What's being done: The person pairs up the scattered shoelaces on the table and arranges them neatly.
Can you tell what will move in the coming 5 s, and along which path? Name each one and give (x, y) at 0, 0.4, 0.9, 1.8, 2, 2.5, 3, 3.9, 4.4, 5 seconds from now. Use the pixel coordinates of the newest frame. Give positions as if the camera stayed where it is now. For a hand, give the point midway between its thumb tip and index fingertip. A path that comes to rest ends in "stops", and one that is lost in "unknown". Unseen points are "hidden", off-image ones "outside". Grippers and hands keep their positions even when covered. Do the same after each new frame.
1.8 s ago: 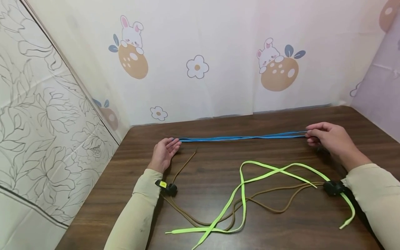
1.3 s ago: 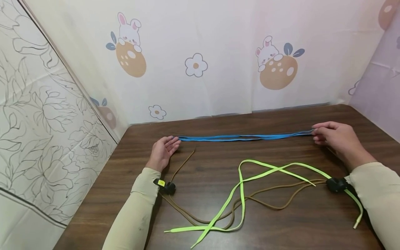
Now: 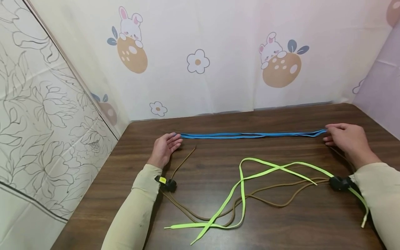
left hand: (179, 134) (179, 134) (177, 133) (183, 134) (183, 134) (183, 134) (189, 137) (203, 145) (221, 157) (229, 162)
right hand: (336, 127) (334, 129) (339, 129) (340, 123) (333, 122) (307, 127) (281, 142) (270, 165) (271, 163) (267, 159)

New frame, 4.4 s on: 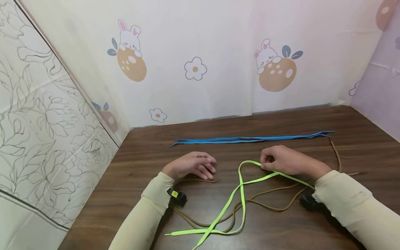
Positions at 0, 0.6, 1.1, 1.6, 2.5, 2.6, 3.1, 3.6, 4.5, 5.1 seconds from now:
neon green shoelace: (242, 192) (242, 190) (242, 189) (242, 189) (234, 188) (232, 187) (231, 183) (222, 173) (218, 154) (223, 145)
left hand: (220, 162) (227, 166) (233, 165) (238, 166) (239, 172) (239, 173) (238, 170) (233, 162) (226, 152) (217, 146)
right hand: (270, 167) (265, 163) (262, 161) (259, 159) (261, 157) (262, 156) (265, 153) (268, 148) (273, 139) (274, 138)

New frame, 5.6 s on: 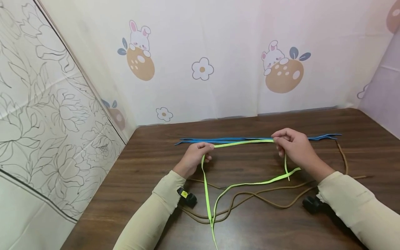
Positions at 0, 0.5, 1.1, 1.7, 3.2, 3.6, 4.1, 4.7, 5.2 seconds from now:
neon green shoelace: (230, 144) (233, 144) (237, 143) (240, 140) (245, 136) (247, 138) (247, 138) (247, 145) (247, 139)
left hand: (220, 147) (218, 148) (214, 147) (207, 144) (196, 141) (196, 140) (192, 139) (186, 137) (185, 138)
right hand: (280, 138) (282, 137) (286, 135) (292, 131) (311, 127) (315, 127) stops

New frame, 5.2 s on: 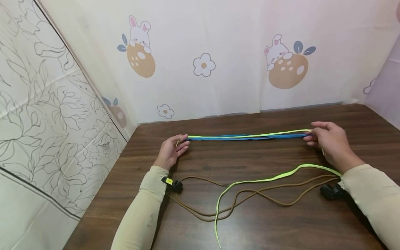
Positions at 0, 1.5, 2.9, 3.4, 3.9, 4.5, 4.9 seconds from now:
neon green shoelace: (250, 136) (253, 142) (256, 141) stops
left hand: (187, 135) (188, 137) (188, 137) (184, 134) (183, 134) (191, 134) (197, 137)
right hand: (318, 126) (321, 127) (339, 130) (340, 127) (345, 124) (342, 121) (328, 121)

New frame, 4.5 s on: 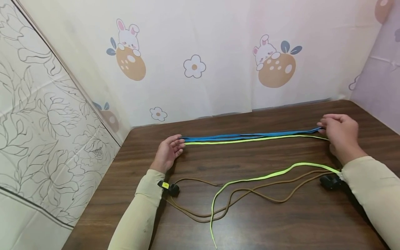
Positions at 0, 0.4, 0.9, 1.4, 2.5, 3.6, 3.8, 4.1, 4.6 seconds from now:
left hand: (185, 136) (190, 138) (199, 139) (209, 146) (215, 152) (217, 153) stops
right hand: (329, 117) (316, 118) (301, 122) (289, 128) (267, 172) (268, 180) stops

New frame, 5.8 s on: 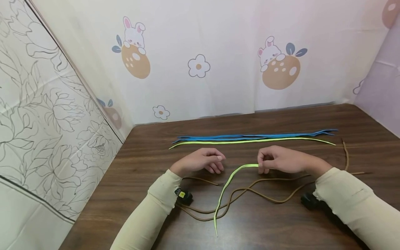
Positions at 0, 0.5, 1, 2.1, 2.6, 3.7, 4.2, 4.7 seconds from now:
neon green shoelace: (261, 165) (259, 162) (257, 157) (254, 156) (252, 156) (247, 156) (247, 153) (248, 150)
left hand: (230, 159) (235, 167) (240, 172) (249, 170) (244, 160) (232, 154) (224, 151) (223, 150)
right hand: (267, 166) (264, 162) (264, 158) (263, 157) (263, 157) (262, 160) (262, 160) (265, 155)

